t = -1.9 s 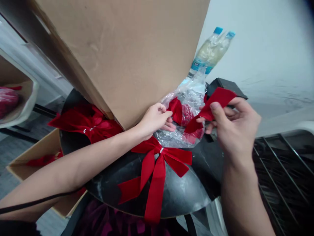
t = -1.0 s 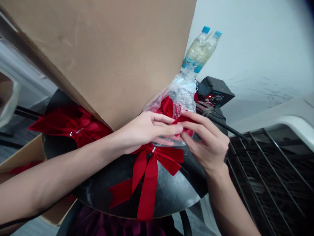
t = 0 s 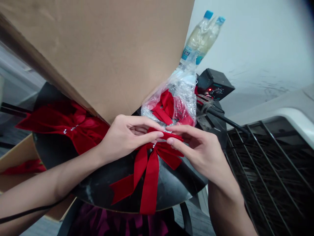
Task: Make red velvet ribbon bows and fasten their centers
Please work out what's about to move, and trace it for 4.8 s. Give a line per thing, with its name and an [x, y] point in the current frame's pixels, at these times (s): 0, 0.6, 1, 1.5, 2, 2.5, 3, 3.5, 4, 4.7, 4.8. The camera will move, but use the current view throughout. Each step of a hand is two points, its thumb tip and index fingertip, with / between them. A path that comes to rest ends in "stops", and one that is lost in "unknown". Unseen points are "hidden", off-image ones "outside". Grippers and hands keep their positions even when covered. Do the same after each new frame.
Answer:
red velvet bow: [152, 154] [148, 166] [142, 181] [163, 169] [155, 160] [153, 157] [155, 158] [154, 162] [157, 158] stops
short red velvet strip: [166, 136] [195, 147] [205, 153] [163, 166] [156, 155] [153, 150] [155, 153] [156, 154] stops
left hand: [165, 134]/[164, 130] [139, 172]/[152, 157] [165, 178]/[150, 179] [168, 177]/[163, 165] [156, 160]/[144, 155] [153, 154]/[137, 151] [153, 156]/[149, 149] [157, 158]/[150, 148] [159, 158]/[151, 149] [157, 168]/[147, 144] [157, 163]/[146, 147]
right hand: [168, 141]/[167, 132] [199, 155]/[199, 153] [208, 163]/[208, 160] [165, 179]/[167, 171] [160, 161]/[162, 160] [157, 155]/[162, 157] [158, 162]/[162, 161] [160, 161]/[165, 167] [161, 161]/[165, 163] [159, 162]/[161, 162] [162, 161]/[164, 161]

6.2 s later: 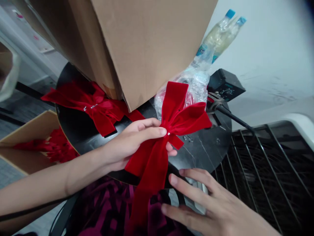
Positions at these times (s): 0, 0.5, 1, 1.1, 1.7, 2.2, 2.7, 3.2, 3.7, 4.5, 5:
red velvet bow: [166, 134] [163, 137] [154, 144] [154, 145] [155, 145] [155, 136] [157, 122] [158, 120] [159, 119] [160, 121] [163, 123]
short red velvet strip: [175, 141] [168, 137] [158, 140] [157, 142] [157, 143] [158, 135] hidden hidden hidden hidden hidden
left hand: [167, 132]/[166, 130] [166, 137]/[163, 127] [162, 146]/[157, 125] [161, 147]/[159, 125] [164, 150]/[166, 128] [158, 143]/[154, 136] [161, 124]/[152, 121] [162, 122]/[152, 120] [163, 122]/[155, 121] [164, 125]/[156, 121] [165, 119]/[162, 115]
right hand: [195, 225]/[172, 216] [176, 148]/[168, 143] [163, 149]/[161, 145] [162, 148]/[160, 145] [162, 144]/[155, 142] [164, 147]/[162, 144] [152, 139]/[162, 127] [164, 133]/[158, 127] [164, 132]/[162, 133] [165, 132]/[160, 131] [160, 163]/[158, 156]

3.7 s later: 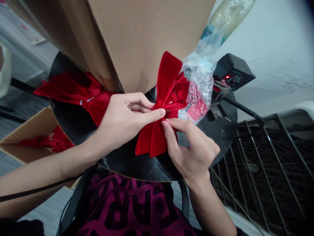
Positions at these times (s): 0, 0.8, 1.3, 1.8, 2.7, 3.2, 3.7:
red velvet bow: [161, 110] [162, 112] [165, 115] [174, 123] [170, 126] [166, 130] [166, 131]
black soldering iron: [239, 106] [239, 106] [239, 106] [239, 106] [278, 113] [226, 151] [226, 148]
left hand: [166, 113]/[157, 112] [167, 116]/[158, 113] [168, 110]/[164, 105] [175, 123]/[173, 110] [172, 124]/[177, 121] [168, 129]/[173, 126] [166, 131]/[175, 126]
right hand: [166, 125]/[164, 126] [168, 124]/[163, 123] [163, 157]/[161, 150] [232, 131]/[221, 137] [286, 111]/[288, 117] [207, 137]/[206, 143] [212, 137]/[207, 141]

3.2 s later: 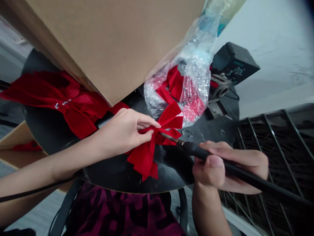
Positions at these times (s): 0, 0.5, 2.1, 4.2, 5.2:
red velvet bow: [155, 134] [155, 136] [154, 136] [154, 135] [27, 178]
black soldering iron: [223, 165] [222, 162] hidden [292, 127] [238, 98]
left hand: [156, 134]/[163, 129] [154, 136]/[165, 130] [152, 133]/[163, 131] [154, 134]/[165, 129] outside/[25, 161]

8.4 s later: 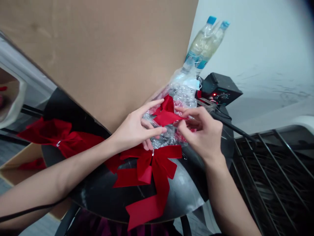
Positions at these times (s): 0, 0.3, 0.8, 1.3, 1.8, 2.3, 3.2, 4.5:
red velvet bow: [153, 161] [153, 161] [153, 161] [153, 161] [153, 161] [155, 158] [160, 148] [163, 148]
short red velvet strip: [168, 118] [163, 120] [160, 125] [158, 126] [161, 129] [173, 183] [198, 156] [167, 144]
left hand: [169, 131]/[163, 102] [162, 130]/[161, 122] [159, 130]/[160, 120] [160, 129]/[161, 119] [160, 131]/[160, 121] [156, 158]/[157, 154] [164, 142]/[172, 144] [163, 141]/[162, 136]
right hand: [181, 121]/[182, 118] [171, 129]/[171, 126] [165, 130]/[166, 116] [164, 129]/[162, 127] [163, 133]/[162, 131] [181, 184]/[178, 185] [197, 160]/[197, 162] [169, 150]/[172, 155]

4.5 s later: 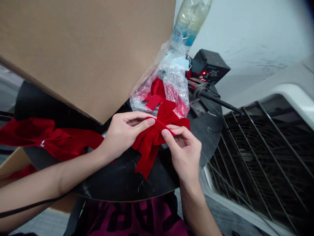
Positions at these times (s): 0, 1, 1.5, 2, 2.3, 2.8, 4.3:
red velvet bow: [158, 130] [160, 135] [163, 132] [157, 139] [155, 132] [152, 132] [149, 136]
short red velvet strip: [161, 125] [164, 133] [164, 133] [177, 130] [176, 124] [174, 126] [153, 133]
left hand: [157, 123]/[156, 118] [160, 136]/[154, 128] [160, 140]/[154, 120] [160, 135]/[158, 141] [157, 130]/[153, 128] [157, 128]/[150, 128] [154, 143]/[154, 120]
right hand: [164, 130]/[167, 135] [166, 136]/[173, 142] [165, 137]/[171, 142] [173, 149]/[157, 136] [160, 169]/[151, 164] [180, 149]/[173, 144] [164, 142]/[154, 137]

